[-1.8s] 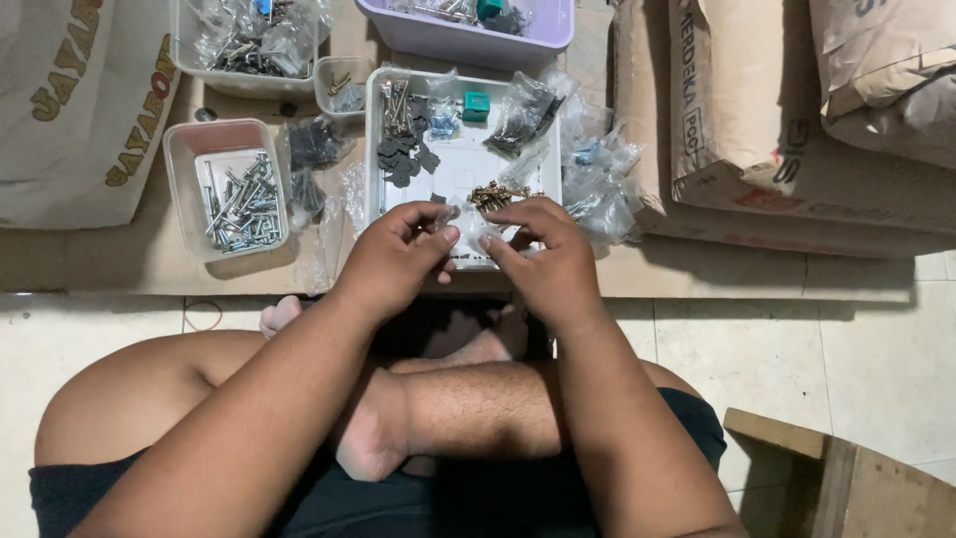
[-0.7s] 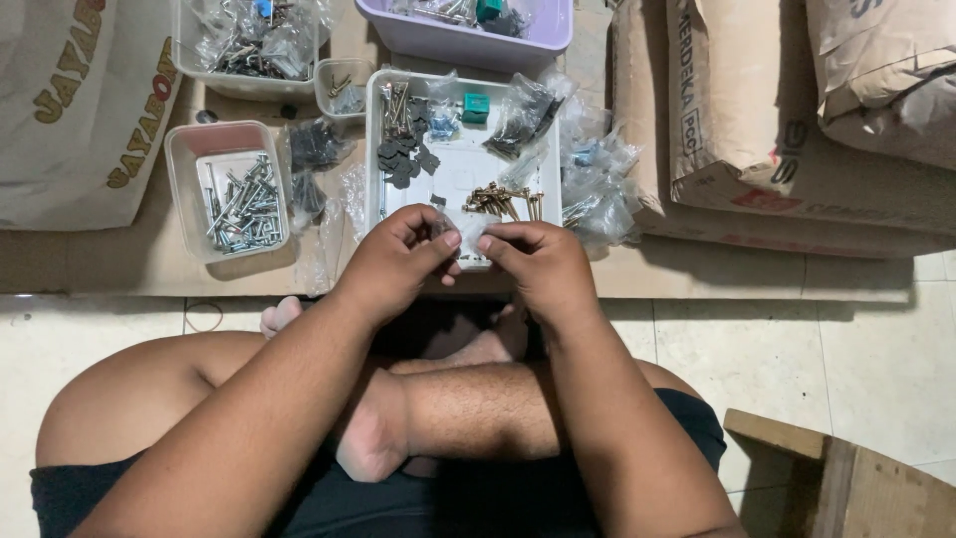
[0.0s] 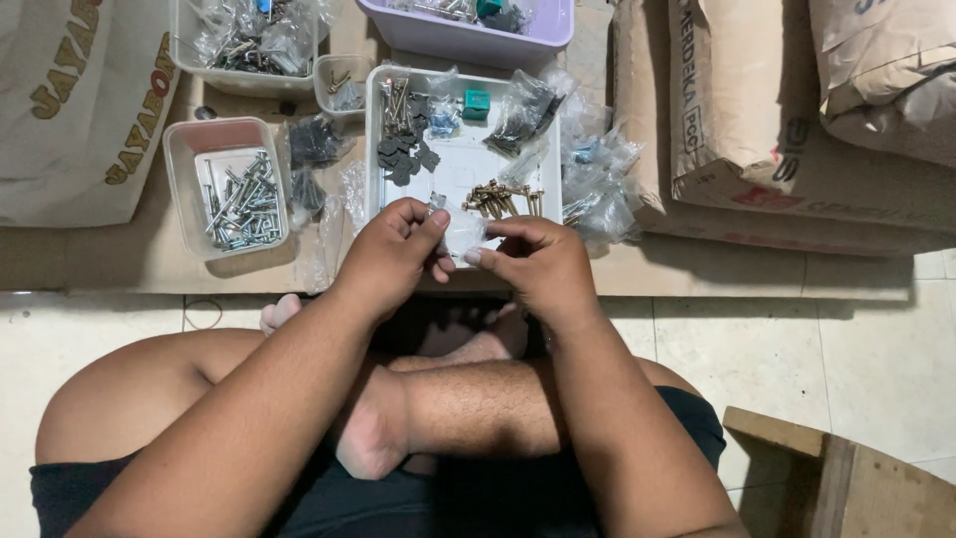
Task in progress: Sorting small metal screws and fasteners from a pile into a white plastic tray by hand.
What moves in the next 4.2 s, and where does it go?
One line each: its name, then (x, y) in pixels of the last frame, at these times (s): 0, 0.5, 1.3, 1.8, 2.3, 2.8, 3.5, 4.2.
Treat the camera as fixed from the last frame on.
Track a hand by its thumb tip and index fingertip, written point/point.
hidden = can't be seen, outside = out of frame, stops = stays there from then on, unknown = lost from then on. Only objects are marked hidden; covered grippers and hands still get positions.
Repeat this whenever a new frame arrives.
small clear plastic bag: (462, 233) (471, 237) (453, 227) (459, 243) (466, 242) (467, 245) stops
left hand: (438, 214)/(437, 233) (470, 254)/(456, 233) (434, 231)/(434, 224) (443, 235)/(433, 215) (453, 247)/(446, 231) (462, 251)/(446, 221) (441, 225)/(447, 235) (445, 226)/(452, 245)
right hand: (474, 262)/(488, 232) (486, 243)/(498, 243) (470, 237)/(470, 231) (477, 239)/(471, 236) (477, 256)/(478, 254) (489, 253)/(486, 236) (478, 258)/(470, 244) (475, 258)/(476, 227)

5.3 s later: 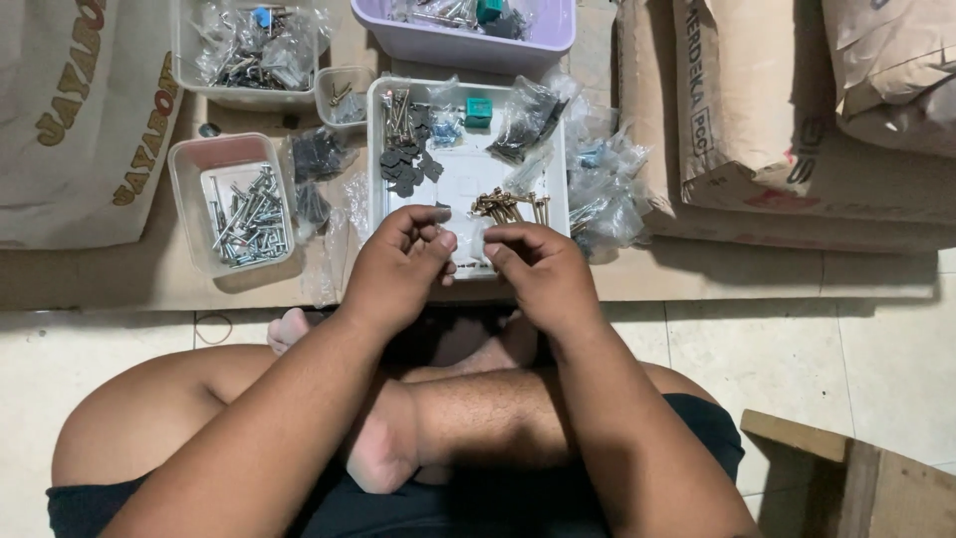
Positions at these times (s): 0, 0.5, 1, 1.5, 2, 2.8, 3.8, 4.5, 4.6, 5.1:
small clear plastic bag: (468, 244) (474, 252) (470, 252) (478, 255) (476, 263) (469, 261) (470, 263) (475, 264) stops
left hand: (442, 235)/(444, 220) (449, 244)/(455, 230) (441, 236)/(455, 243) (444, 232)/(446, 230) (461, 258)/(452, 245) (456, 251)/(450, 240) (456, 250)/(454, 241) (459, 256)/(459, 245) stops
right hand: (494, 251)/(488, 236) (495, 268)/(495, 239) (487, 263)/(491, 236) (498, 249)/(515, 247) (495, 260)/(517, 261) (491, 263)/(503, 251) (483, 262)/(475, 249) (489, 260)/(486, 247) (488, 259)/(487, 246) (525, 259)/(522, 235)

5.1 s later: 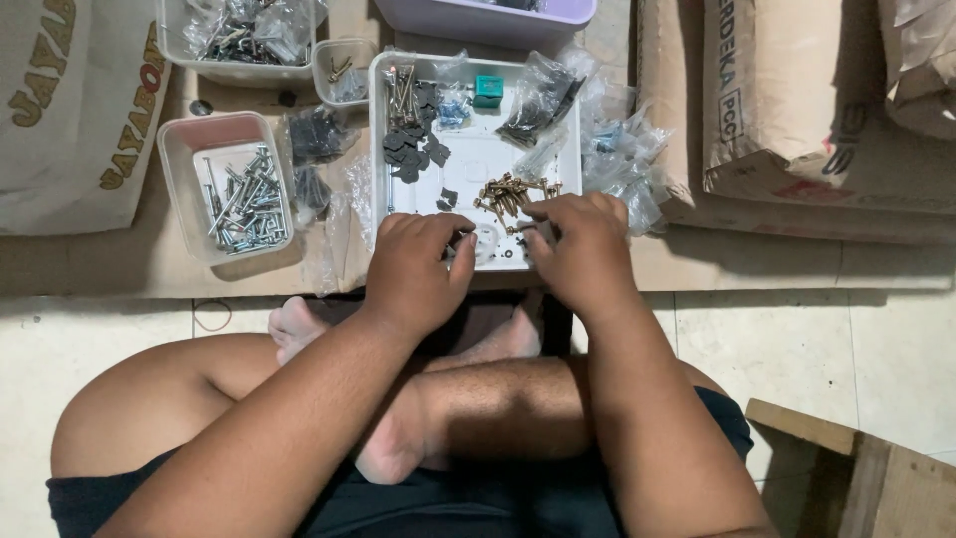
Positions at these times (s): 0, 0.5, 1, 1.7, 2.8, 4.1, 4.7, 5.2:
small clear plastic bag: (484, 244) (485, 245) (482, 239) (482, 240) (484, 243) (475, 243) (483, 251) (444, 231)
left hand: (468, 239)/(463, 229) (471, 237)/(465, 228) (464, 232)/(462, 221) (462, 231)/(459, 222) (468, 237)/(468, 228) (462, 243)/(458, 224) (484, 272)/(476, 240) (447, 244)/(436, 204)
right hand: (532, 238)/(530, 213) (517, 235)/(515, 222) (532, 236)/(522, 215) (507, 240)/(499, 212) (492, 253)/(493, 227) (487, 247)/(485, 226) (501, 234)/(504, 218) (465, 219)/(466, 201)

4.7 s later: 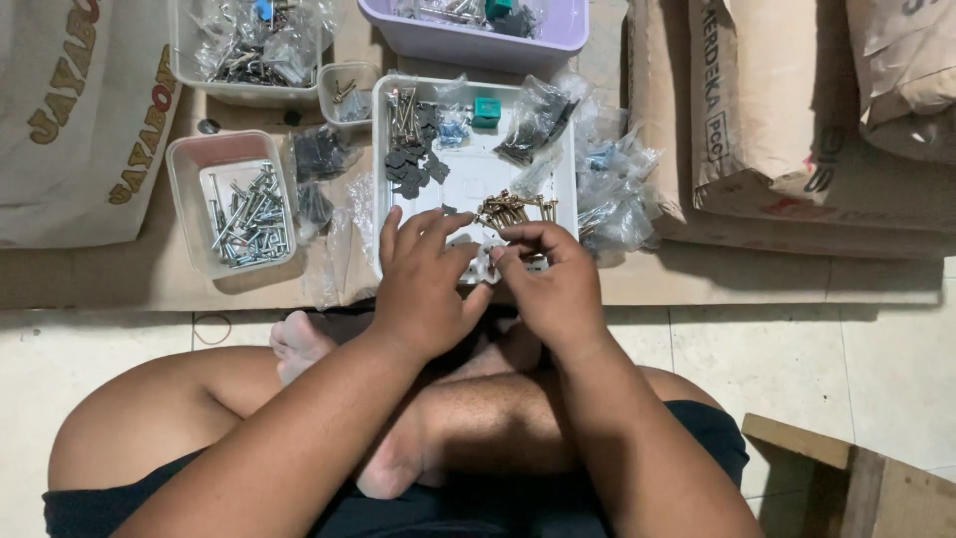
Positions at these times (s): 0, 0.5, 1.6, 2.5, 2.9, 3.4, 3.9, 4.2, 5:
small clear plastic bag: (481, 265) (443, 245) (403, 284) stops
left hand: (482, 285)/(474, 254) (445, 258)/(435, 219) (549, 528)/(505, 514) (535, 412)/(570, 395) (530, 466)/(569, 406) (510, 413)/(571, 398) (527, 373)/(556, 357) (434, 274)/(419, 216) (370, 237)/(368, 206)
right hand: (498, 248)/(502, 232) (463, 234)/(464, 216) outside/(509, 453) (455, 455)/(443, 467) (459, 435)/(449, 424) (521, 467)/(456, 418) (447, 455)/(405, 379) (536, 328)/(503, 317) (607, 273)/(579, 293)

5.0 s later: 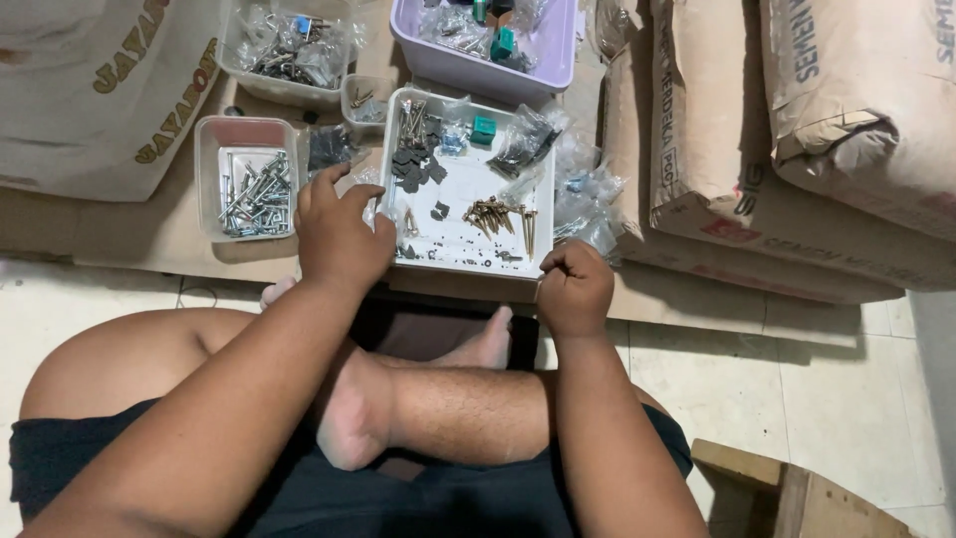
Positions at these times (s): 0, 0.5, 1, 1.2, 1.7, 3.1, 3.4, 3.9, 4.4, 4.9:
small clear plastic bag: (405, 226) (403, 229) (417, 227) (432, 209) (434, 210) (446, 227) (449, 229) (456, 224) (462, 233) (463, 221)
left hand: (376, 220)/(378, 197) (393, 218)/(382, 223) (421, 226)/(404, 228) (437, 227)/(423, 227) (428, 222)/(414, 221) (441, 252)/(439, 211) (445, 254)/(440, 216) (447, 243)/(444, 207) (440, 260)/(453, 221) (439, 251)/(449, 217)
right hand: (567, 262)/(544, 275) (501, 253)/(515, 240) (492, 232)/(495, 206) (479, 226)/(480, 199) (481, 242)/(467, 223) (471, 248)/(467, 225) (465, 243)/(463, 228) (474, 244)/(469, 239) (475, 250)/(472, 246) (481, 237)/(480, 219)

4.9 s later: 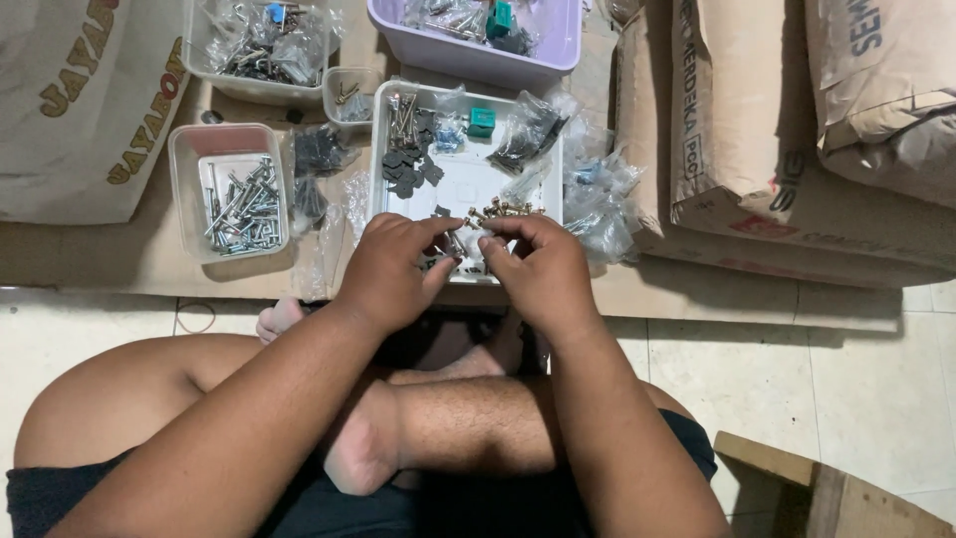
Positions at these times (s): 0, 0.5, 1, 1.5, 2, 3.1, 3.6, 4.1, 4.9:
small clear plastic bag: (465, 245) (460, 242) (459, 241) (465, 253) (464, 245) (465, 270) (462, 271) (462, 274) hidden
brass screw: (475, 223) (482, 229) (460, 238) (470, 251) hidden hidden hidden hidden hidden
left hand: (445, 261)/(453, 223) (442, 267)/(448, 222) (439, 266)/(445, 223) (455, 272)/(455, 219) (452, 260)/(442, 236) (453, 264)/(449, 254) (446, 255)/(443, 249) (443, 254)/(448, 245) (465, 260)/(458, 249)
right hand: (490, 248)/(488, 226) (490, 228)/(493, 214) (476, 247)/(479, 232) (485, 260)/(480, 242) (473, 257)/(475, 240) (494, 272)/(479, 258) (505, 251)/(505, 235) (502, 247)/(507, 227) (483, 256)/(496, 248)

